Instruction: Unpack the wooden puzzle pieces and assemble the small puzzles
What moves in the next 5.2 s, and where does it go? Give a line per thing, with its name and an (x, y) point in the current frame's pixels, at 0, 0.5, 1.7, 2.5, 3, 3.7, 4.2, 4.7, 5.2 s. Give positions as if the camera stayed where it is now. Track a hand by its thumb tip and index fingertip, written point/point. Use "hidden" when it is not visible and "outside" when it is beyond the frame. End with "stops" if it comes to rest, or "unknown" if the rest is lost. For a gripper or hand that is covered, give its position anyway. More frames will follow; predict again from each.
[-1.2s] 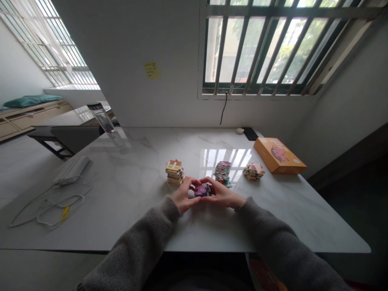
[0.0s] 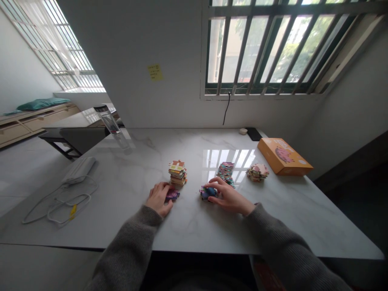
blue puzzle piece: (209, 192) (210, 191) (175, 195) hidden hidden hidden (173, 194) stops
pink puzzle piece: hidden hidden (205, 191) (204, 193) (209, 186) (262, 168) stops
left hand: (169, 201)/(173, 189) (170, 199)/(174, 185) (169, 200)/(172, 193) (189, 203)/(191, 193) (196, 193)/(200, 189) (195, 196)/(200, 197) (200, 197)/(204, 193) stops
right hand: (210, 198)/(204, 187) (213, 196)/(208, 186) (210, 193)/(206, 192) (209, 200)/(205, 190) (214, 191)/(211, 185) (261, 171)/(262, 168) (231, 185)/(226, 182) (214, 198)/(210, 191) (211, 200)/(209, 191)

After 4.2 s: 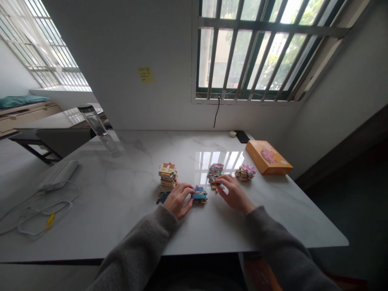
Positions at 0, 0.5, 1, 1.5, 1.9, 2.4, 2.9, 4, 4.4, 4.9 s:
blue puzzle piece with yellow marks: (199, 192) (198, 193) (197, 192) (167, 194) (165, 196) (164, 199) (163, 200) hidden hidden hidden
blue puzzle piece with cream stripe: hidden hidden hidden (199, 193) (199, 193) (199, 193) (198, 193) (165, 199) stops
left hand: (190, 199)/(194, 195) (193, 198)/(195, 195) (192, 201)/(195, 195) (163, 201)/(164, 196) (158, 203)/(160, 198) (156, 207)/(161, 202) (163, 203)/(165, 198) (157, 206)/(162, 199) (156, 207)/(162, 201) (177, 204)/(180, 197)
right hand: (219, 185)/(215, 183) (203, 199)/(199, 193) (200, 201)/(198, 192) (208, 193)/(202, 185) (208, 193)/(202, 188) (208, 194)/(202, 191) (204, 198)/(201, 194) (205, 198)/(198, 190) (204, 200)/(199, 192) (204, 201)/(200, 194)

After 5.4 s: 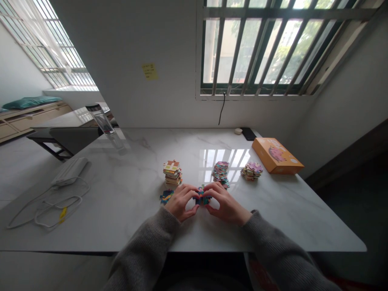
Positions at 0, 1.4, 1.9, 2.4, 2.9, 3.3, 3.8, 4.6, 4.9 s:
lavender and teal puzzle piece: (202, 196) (254, 167) (254, 167) (254, 167) (254, 167) (254, 167) hidden hidden hidden
blue puzzle piece with orange stripe: hidden (204, 192) (204, 192) (203, 193) (203, 196) (212, 186) (255, 166) stops
blue and teal puzzle piece: hidden hidden hidden hidden hidden (202, 196) (203, 195) (200, 190) (191, 191)
left hand: (196, 204)/(199, 199) (193, 202)/(197, 201) (194, 203)/(198, 202) (195, 202)/(198, 196) (197, 204)/(200, 196) (192, 203)/(196, 194) (192, 203)/(196, 199) (193, 194)/(196, 191) (184, 197)/(187, 194)
right hand: (207, 205)/(202, 198) (217, 194)/(211, 192) (211, 199)/(207, 195) (208, 200)/(208, 195) (207, 203)/(206, 196) (216, 192)/(215, 186) (258, 170)/(259, 168) (204, 197)/(201, 187) (207, 197)/(204, 187)

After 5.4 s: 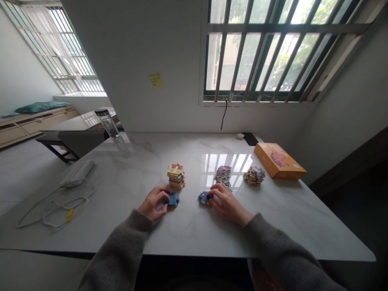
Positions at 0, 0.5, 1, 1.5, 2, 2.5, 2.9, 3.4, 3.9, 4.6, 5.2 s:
dark blue puzzle piece: (205, 197) (205, 196) (205, 196) (256, 170) stops
blue puzzle piece with orange patch: hidden hidden hidden (206, 197) (208, 197) (207, 197) (195, 193) (171, 198) (172, 198) (169, 200) hidden
blue puzzle piece with green marks: hidden hidden hidden hidden hidden hidden (207, 198) (206, 199) (205, 197) (204, 197) (173, 198)
left hand: (164, 204)/(168, 202) (170, 202)/(173, 200) (201, 201)/(204, 194) (197, 201)/(202, 196) (200, 202)/(204, 197) (201, 202)/(205, 197) (188, 200)/(189, 195) (164, 204)/(165, 201) (164, 203)/(166, 201) (196, 204)/(201, 198) (167, 205)/(171, 198)
right hand: (211, 199)/(208, 196) (209, 202)/(208, 195) (210, 201)/(209, 195) (255, 173)/(257, 170) (252, 175)/(251, 172) (218, 194)/(212, 193) (220, 193)/(214, 190) (216, 198)/(211, 198) (212, 203)/(208, 199) (210, 205)/(206, 197) (213, 204)/(207, 200)

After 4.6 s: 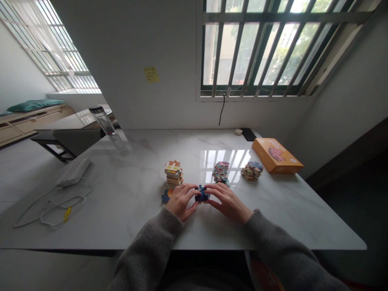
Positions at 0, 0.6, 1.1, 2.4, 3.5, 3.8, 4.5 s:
blue puzzle piece with green marks: (201, 193) (171, 195) (173, 198) (167, 195) stops
dark multicolored puzzle piece: hidden (201, 194) (202, 194) (248, 164) (253, 165) stops
left hand: (194, 200)/(199, 194) (165, 201)/(169, 195) (177, 200)/(181, 195) (187, 205)/(196, 201) (195, 194)/(197, 192) (199, 200)/(200, 195) (197, 199)/(200, 195)
right hand: (208, 201)/(204, 193) (211, 199)/(204, 196) (208, 200)/(204, 194) (249, 170)/(251, 168) (225, 186)/(220, 187) (206, 199)/(205, 195) (210, 194)/(205, 192)

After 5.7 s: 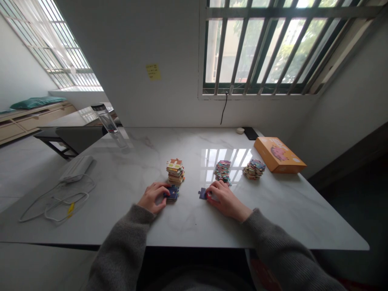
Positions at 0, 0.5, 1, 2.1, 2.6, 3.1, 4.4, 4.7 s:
stack of pink and teal puzzle pieces: (222, 171) (222, 171) (222, 171) (222, 171) (220, 171) (217, 172) (213, 185) (212, 184)
navy puzzle piece with red patch: (204, 193) (202, 201) (199, 202) (172, 193) (170, 191) stops
left hand: (163, 197)/(168, 195) (196, 207)/(201, 200) (194, 205)/(198, 199) (165, 197)/(168, 190) (162, 189)/(166, 186) (191, 191)/(197, 187) (203, 186)/(209, 178) (203, 181)/(208, 175)
right hand: (208, 198)/(206, 194) (207, 205)/(202, 196) (206, 199)/(200, 189) (208, 198)/(201, 194) (216, 172)/(216, 164) (213, 174)/(214, 166) (214, 186)/(214, 182) (214, 192)/(210, 189)

